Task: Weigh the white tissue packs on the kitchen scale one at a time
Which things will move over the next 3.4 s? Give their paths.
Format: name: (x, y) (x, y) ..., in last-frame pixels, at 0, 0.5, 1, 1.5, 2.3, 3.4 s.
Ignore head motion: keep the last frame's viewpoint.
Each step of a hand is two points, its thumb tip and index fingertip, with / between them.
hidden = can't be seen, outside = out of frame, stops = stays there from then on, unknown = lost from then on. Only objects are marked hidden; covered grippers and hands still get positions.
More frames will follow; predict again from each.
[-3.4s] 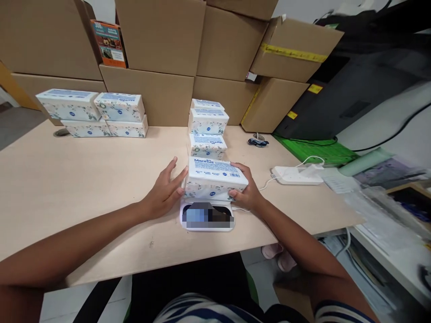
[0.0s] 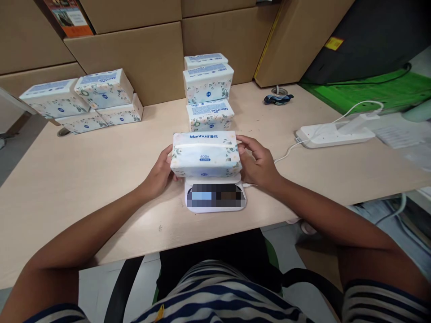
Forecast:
white floral tissue pack: (205, 154) (213, 154) (201, 101) (193, 101) (205, 103) (205, 103)
white floral tissue pack: (104, 89) (104, 89) (104, 89) (104, 89) (111, 105) (195, 161)
right hand: (236, 151)/(229, 139) (226, 194)/(241, 123) (212, 97)/(226, 65) (209, 114)/(199, 104) (112, 120)/(107, 98) (199, 187)/(183, 150)

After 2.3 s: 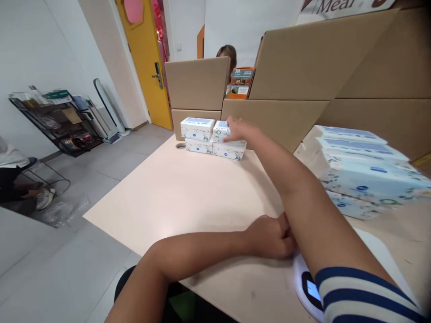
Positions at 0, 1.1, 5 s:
white floral tissue pack: (226, 131) (342, 232) (397, 245)
left hand: (304, 246)/(298, 232) (305, 211)/(286, 198) (303, 197)/(294, 197)
right hand: (222, 142)/(226, 125) (335, 265)/(319, 206) outside

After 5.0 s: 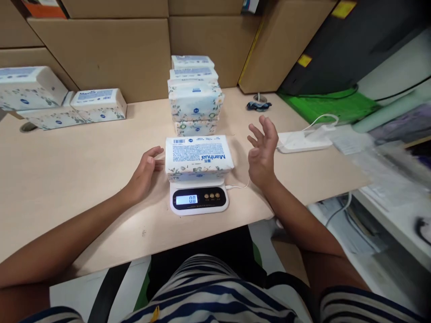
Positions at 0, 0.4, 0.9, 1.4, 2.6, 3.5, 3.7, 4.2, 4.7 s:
white floral tissue pack: (195, 100) (195, 100) (189, 98) (172, 55) (171, 42) (204, 94) (202, 94) (198, 100) (197, 95)
left hand: (156, 150)/(165, 149) (162, 105)/(159, 109) (160, 92)/(164, 102) (170, 68)/(150, 55) (184, 112)/(164, 38) (182, 113)/(162, 83) (186, 111)/(176, 103) (177, 113)/(176, 114) (179, 120)/(174, 113)
right hand: (245, 158)/(260, 115) (226, 87)/(224, 92) (209, 84)/(206, 90) (205, 82)/(203, 75) (237, 36)/(200, 57) (221, 73)/(209, 87) (216, 76)/(210, 90) (199, 93)/(224, 72) (200, 88)/(230, 42)

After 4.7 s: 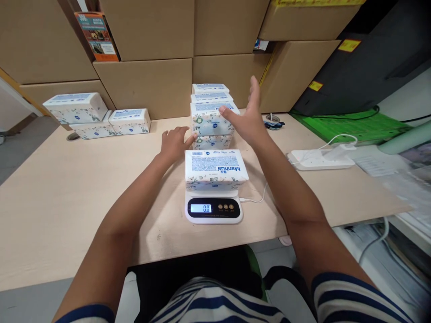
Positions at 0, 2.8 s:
white floral tissue pack: (215, 170) (236, 103)
right hand: (217, 110)/(243, 76) (218, 113)/(222, 106)

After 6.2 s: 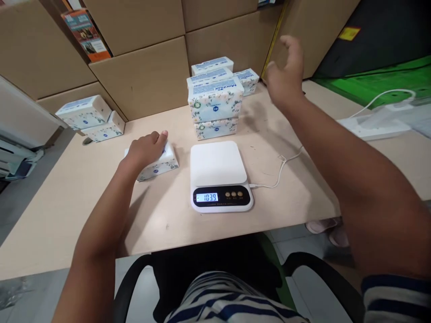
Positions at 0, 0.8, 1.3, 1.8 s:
left hand: (164, 135)/(160, 144) (150, 178)/(130, 150) (155, 177)/(127, 148) (150, 175)/(134, 152)
right hand: (270, 70)/(274, 45) (225, 148)/(238, 126) (219, 152)/(230, 131) (221, 156)/(221, 141)

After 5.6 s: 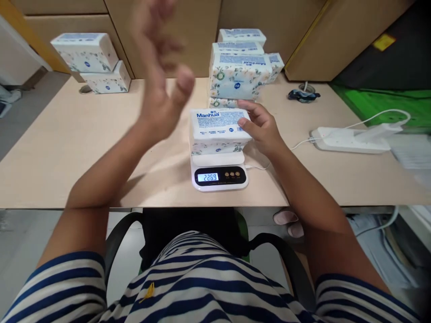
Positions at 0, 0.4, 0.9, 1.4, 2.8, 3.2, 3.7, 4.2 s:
left hand: (182, 115)/(166, 30) (200, 161)/(187, 110) (198, 161)/(186, 113) (200, 162)/(188, 112) (201, 161)/(189, 111) (201, 161)/(189, 111) (201, 161)/(190, 111) (178, 143)/(181, 110)
right hand: (237, 125)/(233, 108) (235, 124)/(231, 108) (236, 121)/(233, 107) (237, 124)/(236, 109) (237, 123)/(236, 108) (238, 123)/(236, 108) (238, 123)/(235, 109) (272, 109)/(253, 96)

